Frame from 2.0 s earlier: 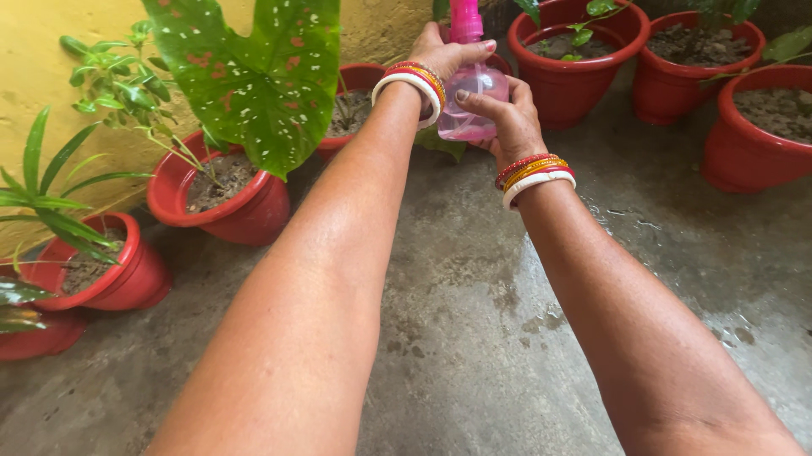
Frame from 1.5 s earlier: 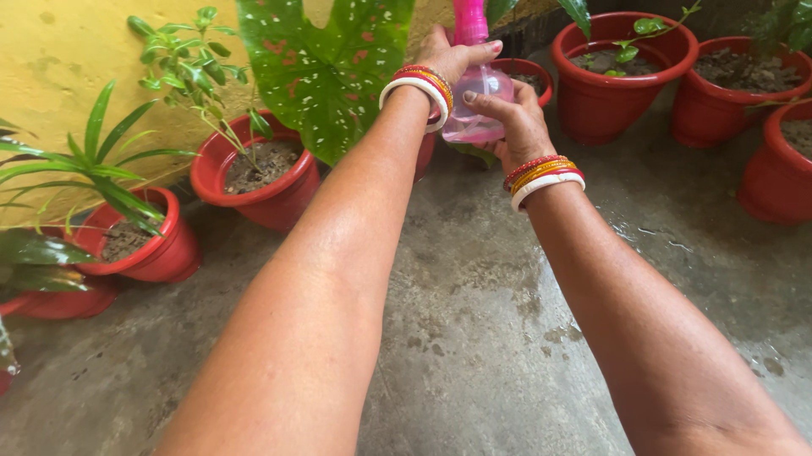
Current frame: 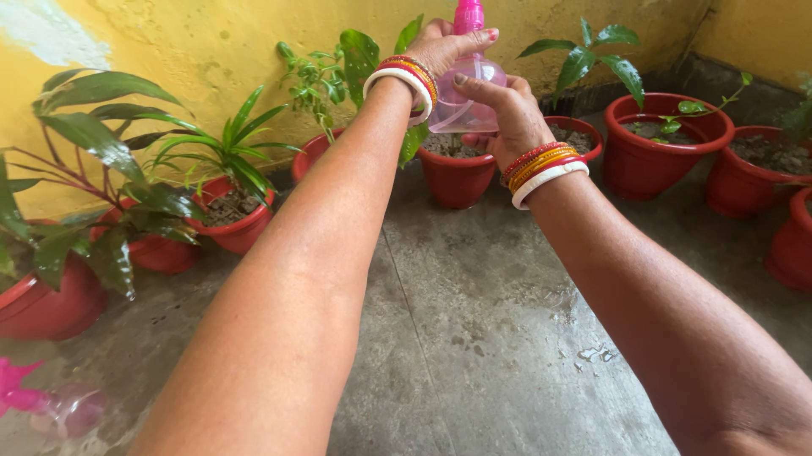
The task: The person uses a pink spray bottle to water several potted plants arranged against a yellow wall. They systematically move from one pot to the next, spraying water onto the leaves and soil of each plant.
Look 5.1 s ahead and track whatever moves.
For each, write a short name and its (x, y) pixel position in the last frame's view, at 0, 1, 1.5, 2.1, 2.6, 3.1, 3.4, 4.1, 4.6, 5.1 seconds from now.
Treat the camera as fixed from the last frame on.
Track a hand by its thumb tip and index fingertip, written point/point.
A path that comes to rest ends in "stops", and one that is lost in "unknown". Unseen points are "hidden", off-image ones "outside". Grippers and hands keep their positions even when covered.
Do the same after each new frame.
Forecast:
pink spray bottle: (467, 76) (364, 85) (317, 77) (313, 87) (293, 123) (256, 135) (230, 146) (209, 149) (217, 146) (261, 132)
left hand: (492, 34)/(465, 36) (382, 33)/(366, 44) (331, 35)/(323, 46) (330, 51)/(315, 58) (307, 92)/(300, 94) (271, 103)/(256, 106) (244, 112)/(239, 124) (218, 116)/(211, 119) (230, 111)/(223, 114) (278, 98)/(268, 99)
right hand: (466, 77)/(483, 76) (348, 87)/(381, 91) (303, 87)/(338, 87) (300, 99)/(317, 99) (277, 138)/(304, 132) (235, 156)/(266, 136) (205, 173)/(231, 148) (182, 178)/(217, 152) (190, 174)/(213, 151) (235, 161)/(270, 133)

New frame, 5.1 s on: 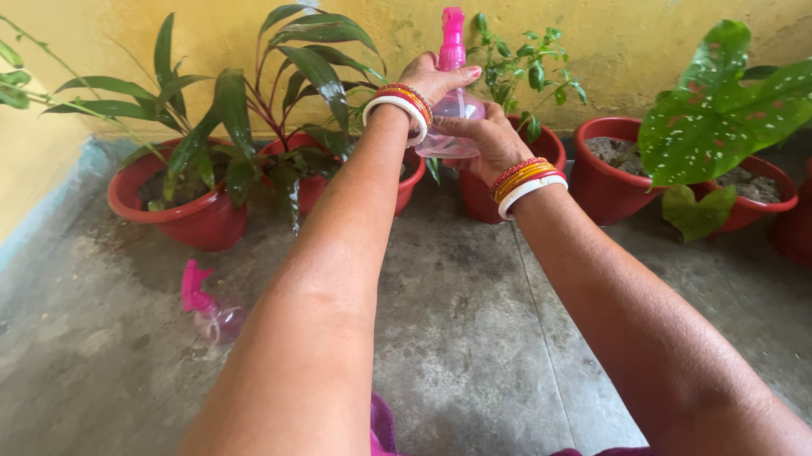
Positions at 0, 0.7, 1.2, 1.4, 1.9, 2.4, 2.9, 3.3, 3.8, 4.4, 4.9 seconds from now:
pink spray bottle: (452, 98) (523, 99) (554, 119) (548, 113) (486, 102) (425, 103) (396, 106) (423, 100) (459, 102) (508, 117) (484, 114)
left hand: (478, 69)/(456, 66) (548, 71)/(525, 70) (581, 94)/(558, 89) (575, 89)/(554, 81) (513, 79)/(489, 68) (448, 80)/(420, 73) (419, 83)/(392, 73) (446, 76)/(420, 69) (482, 75)/(459, 72) (537, 91)/(512, 87) (509, 89)/(485, 82)
right hand: (439, 120)/(460, 101) (514, 123)/(538, 104) (545, 141)/(568, 124) (537, 133)/(558, 116) (480, 127)/(496, 106) (418, 127)/(433, 107) (392, 129)/(401, 108) (416, 126)/(426, 105) (452, 124)/(465, 105) (501, 140)/(523, 119) (477, 135)/(497, 116)

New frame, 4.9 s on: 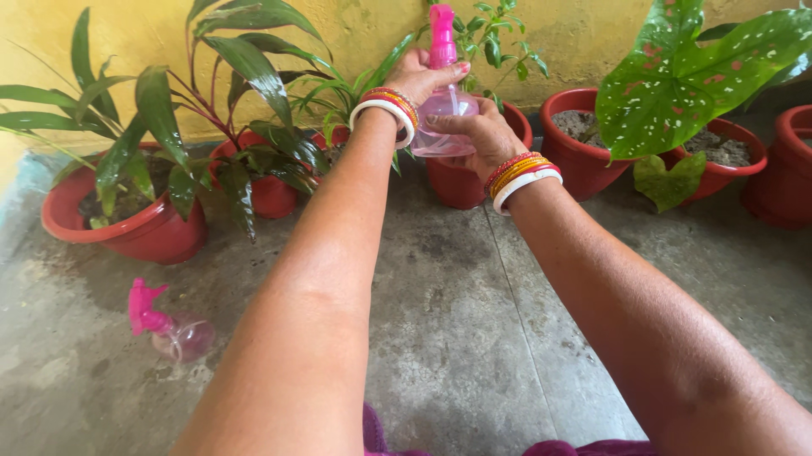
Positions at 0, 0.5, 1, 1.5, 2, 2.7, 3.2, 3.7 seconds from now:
pink spray bottle: (444, 96) (391, 95) (387, 87) (458, 78) (538, 70) (562, 67) (528, 66) (495, 63)
left hand: (467, 68)/(443, 62) (416, 67)/(389, 60) (410, 58)/(382, 52) (481, 47)/(460, 43) (571, 36)/(542, 36) (593, 32)/(549, 27) (557, 29)/(529, 31) (512, 26)/(504, 38)
right hand: (435, 120)/(457, 98) (384, 116)/(400, 97) (381, 113)/(402, 92) (450, 102)/(465, 82) (531, 95)/(550, 77) (553, 91)/(571, 74) (518, 92)/(545, 75) (488, 74)/(511, 49)

